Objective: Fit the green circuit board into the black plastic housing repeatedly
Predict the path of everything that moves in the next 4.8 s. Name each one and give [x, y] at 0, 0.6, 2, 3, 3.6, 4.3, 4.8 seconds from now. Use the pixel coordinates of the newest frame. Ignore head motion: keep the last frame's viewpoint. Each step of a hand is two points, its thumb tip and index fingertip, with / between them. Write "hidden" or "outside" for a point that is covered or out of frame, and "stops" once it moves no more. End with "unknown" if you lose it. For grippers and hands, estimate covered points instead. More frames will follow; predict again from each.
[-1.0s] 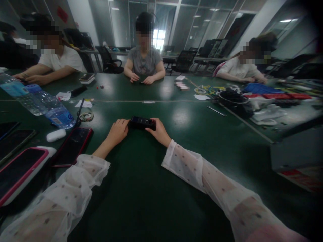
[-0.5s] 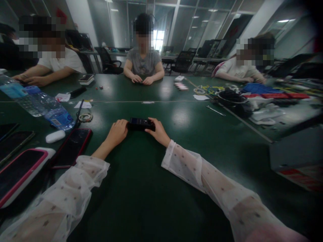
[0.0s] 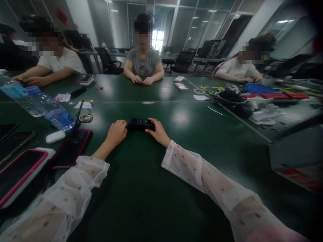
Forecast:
black plastic housing: [141, 124] [144, 121] [158, 118] [157, 118] [143, 119] [141, 122] [141, 122]
right hand: [147, 130]/[148, 119] [146, 128]/[149, 119] [159, 123]/[167, 116] [158, 123]/[164, 117] [148, 125]/[151, 114] [146, 127]/[148, 116] [146, 128]/[148, 116]

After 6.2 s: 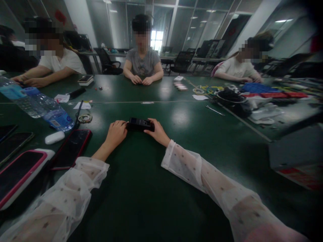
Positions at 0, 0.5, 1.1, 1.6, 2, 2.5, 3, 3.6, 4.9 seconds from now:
black plastic housing: [141, 124] [145, 118] [155, 118] [155, 119] [155, 117] [142, 119] [141, 123] stops
left hand: [125, 128]/[129, 124] [125, 127]/[128, 119] [125, 128]/[128, 121] [126, 128]/[128, 121] [125, 128]/[128, 122] [125, 127]/[127, 121] [125, 127]/[127, 117] [125, 128]/[128, 125] [125, 128]/[128, 120]
right hand: [145, 131]/[147, 120] [147, 125]/[152, 116] [157, 124]/[163, 117] [156, 125]/[163, 116] [156, 123]/[162, 116] [148, 126]/[151, 114] [146, 129]/[147, 119] [145, 130]/[147, 120] [145, 131]/[147, 121]

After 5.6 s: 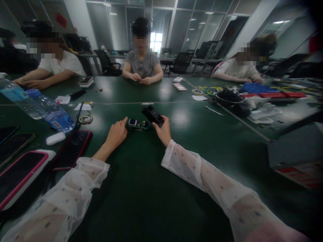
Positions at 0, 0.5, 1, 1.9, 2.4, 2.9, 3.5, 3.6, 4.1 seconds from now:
black plastic housing: [153, 116] [155, 119] [155, 119] [154, 117] [141, 120] [141, 122] [140, 123] stops
left hand: [125, 128]/[127, 118] [125, 128]/[127, 119] [125, 128]/[127, 119] [126, 128]/[128, 125] [126, 129]/[128, 126] [125, 129]/[128, 123] [125, 128]/[127, 119] [125, 128]/[127, 119] [125, 129]/[127, 124]
right hand: [154, 123]/[160, 116] [156, 125]/[163, 117] [156, 125]/[161, 118] [156, 123]/[161, 116] [147, 126]/[150, 115] [146, 128]/[148, 118] [146, 129]/[147, 118] [146, 129]/[147, 118] [145, 131]/[145, 121]

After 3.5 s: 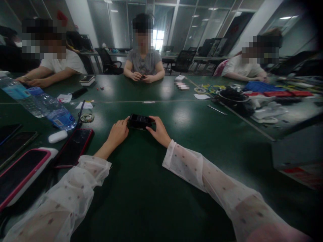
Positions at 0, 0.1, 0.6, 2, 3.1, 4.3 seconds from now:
black plastic housing: [142, 122] [142, 122] [141, 124] [143, 123] [144, 120] [161, 116]
right hand: [148, 127]/[148, 117] [147, 127]/[148, 117] [146, 130]/[146, 120] [147, 131]/[148, 120] [148, 126]/[151, 117] [163, 122]/[168, 115]

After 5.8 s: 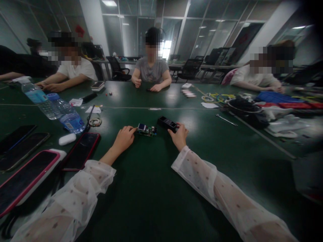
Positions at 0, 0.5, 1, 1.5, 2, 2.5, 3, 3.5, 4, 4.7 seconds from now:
black plastic housing: [168, 124] [168, 123] [159, 122] [152, 125] [151, 125] [149, 129] [150, 130] [150, 130] [150, 130] [152, 127]
right hand: [169, 129]/[176, 123] [169, 129]/[175, 124] [163, 129]/[168, 119] [159, 131]/[162, 121] [156, 131]/[160, 121] [155, 136]/[156, 126] [154, 137]/[156, 127] [154, 137]/[156, 127] [154, 137]/[156, 127] [155, 134]/[159, 125]

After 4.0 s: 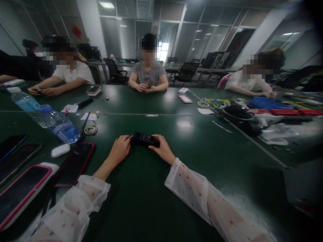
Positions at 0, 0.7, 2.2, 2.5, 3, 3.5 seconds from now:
black plastic housing: [146, 139] [148, 136] [163, 132] [163, 133] [163, 133] [161, 127]
right hand: [150, 147]/[152, 137] [151, 143]/[155, 134] [165, 139]/[170, 132] [164, 139]/[171, 132] [165, 138]/[170, 132] [163, 137]/[170, 129]

